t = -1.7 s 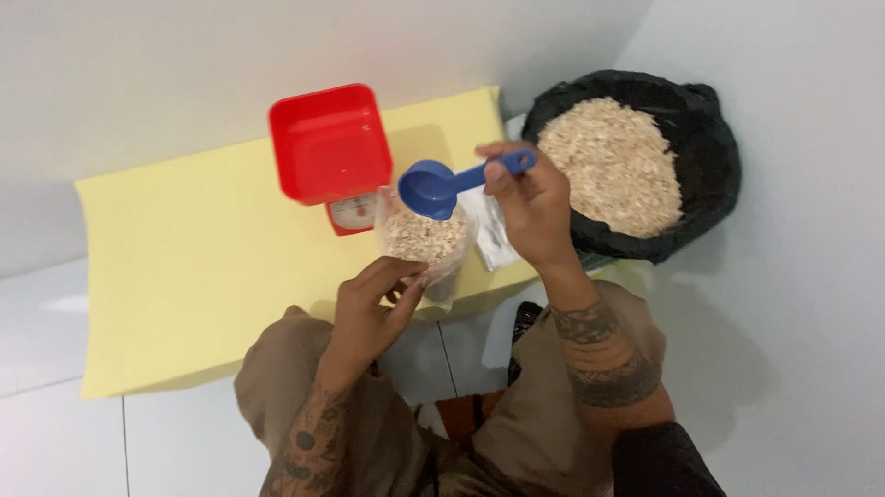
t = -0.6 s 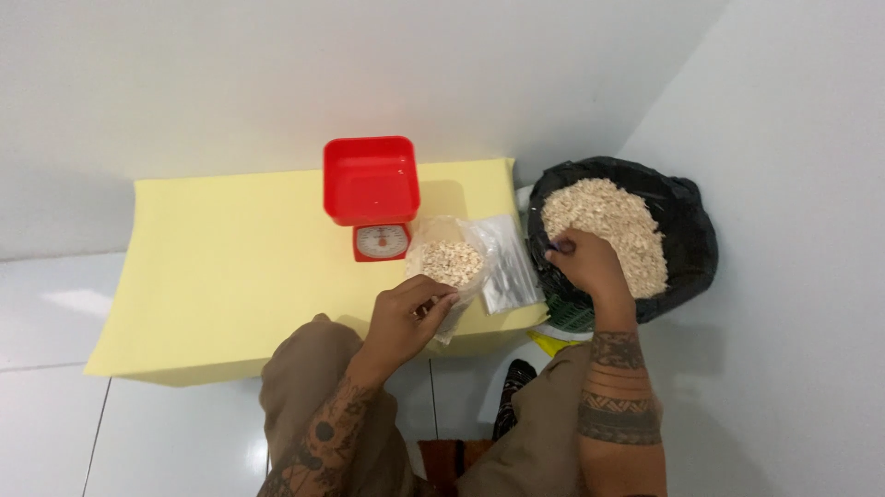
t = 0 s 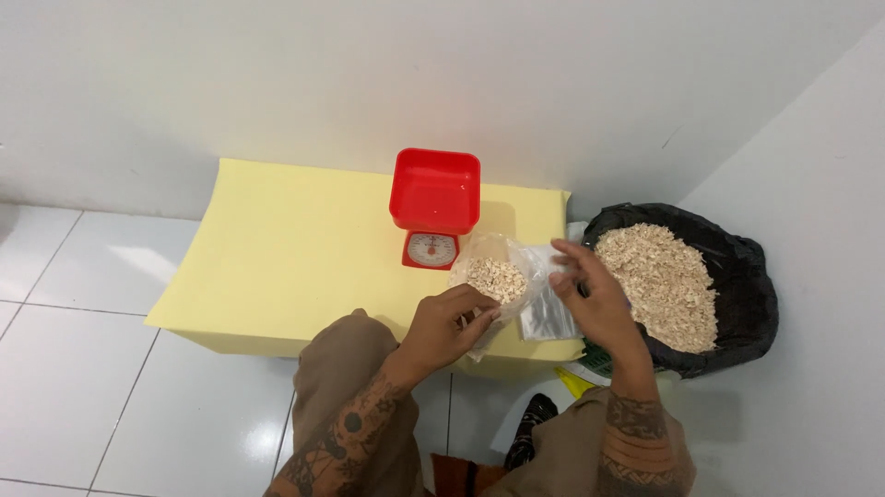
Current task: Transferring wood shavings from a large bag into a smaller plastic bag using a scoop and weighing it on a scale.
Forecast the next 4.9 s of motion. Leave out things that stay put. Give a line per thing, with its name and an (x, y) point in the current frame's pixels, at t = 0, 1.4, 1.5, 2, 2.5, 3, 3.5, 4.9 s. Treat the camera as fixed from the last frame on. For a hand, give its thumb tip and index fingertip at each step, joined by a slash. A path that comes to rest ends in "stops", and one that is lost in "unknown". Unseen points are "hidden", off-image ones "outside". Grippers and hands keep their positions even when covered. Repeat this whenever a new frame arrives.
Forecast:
clear plastic bag of wood shavings: (491, 280) (542, 259) (554, 221) (476, 126) (461, 134) (453, 145) (453, 157) (453, 157)
left hand: (491, 312)/(495, 306) (547, 319)/(530, 305) (486, 259)/(468, 231) (392, 176)/(387, 145) (386, 155)/(403, 148) (379, 151)/(402, 174) (357, 148)/(377, 143) (351, 212)/(353, 216)
right hand: (550, 276)/(554, 244) (511, 296)/(551, 238) (520, 279)/(564, 221) (458, 178)/(497, 117) (438, 181)/(476, 141) (435, 208)/(471, 158) (509, 209)/(535, 162) (529, 239)/(518, 259)

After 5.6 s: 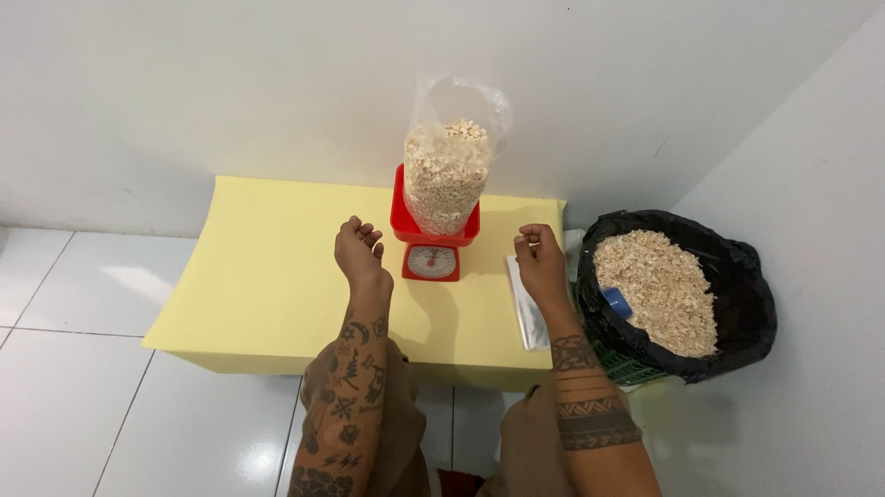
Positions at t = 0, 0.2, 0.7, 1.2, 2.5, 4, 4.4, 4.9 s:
blue plastic scoop: (615, 302) (615, 302) (615, 302) (615, 302) (615, 302) (607, 295) (695, 302) (674, 298)
clear plastic bag of wood shavings: (447, 168) (447, 168) (447, 168) (438, 171) (552, 222) (513, 306) (521, 312) (529, 318)
left hand: (354, 219)/(358, 222) (355, 213)/(358, 216) (397, 203)/(388, 193) (408, 193)/(395, 185) (400, 222)/(396, 203) (510, 357)/(493, 280) (518, 356)/(506, 288) (513, 349)/(511, 308)
right hand: (521, 239)/(521, 233) (514, 235)/(520, 226) (451, 238)/(490, 192) (399, 242)/(471, 180) (493, 276)/(524, 239) (604, 299)/(604, 284) (726, 310)/(725, 299) (670, 309)/(666, 300)

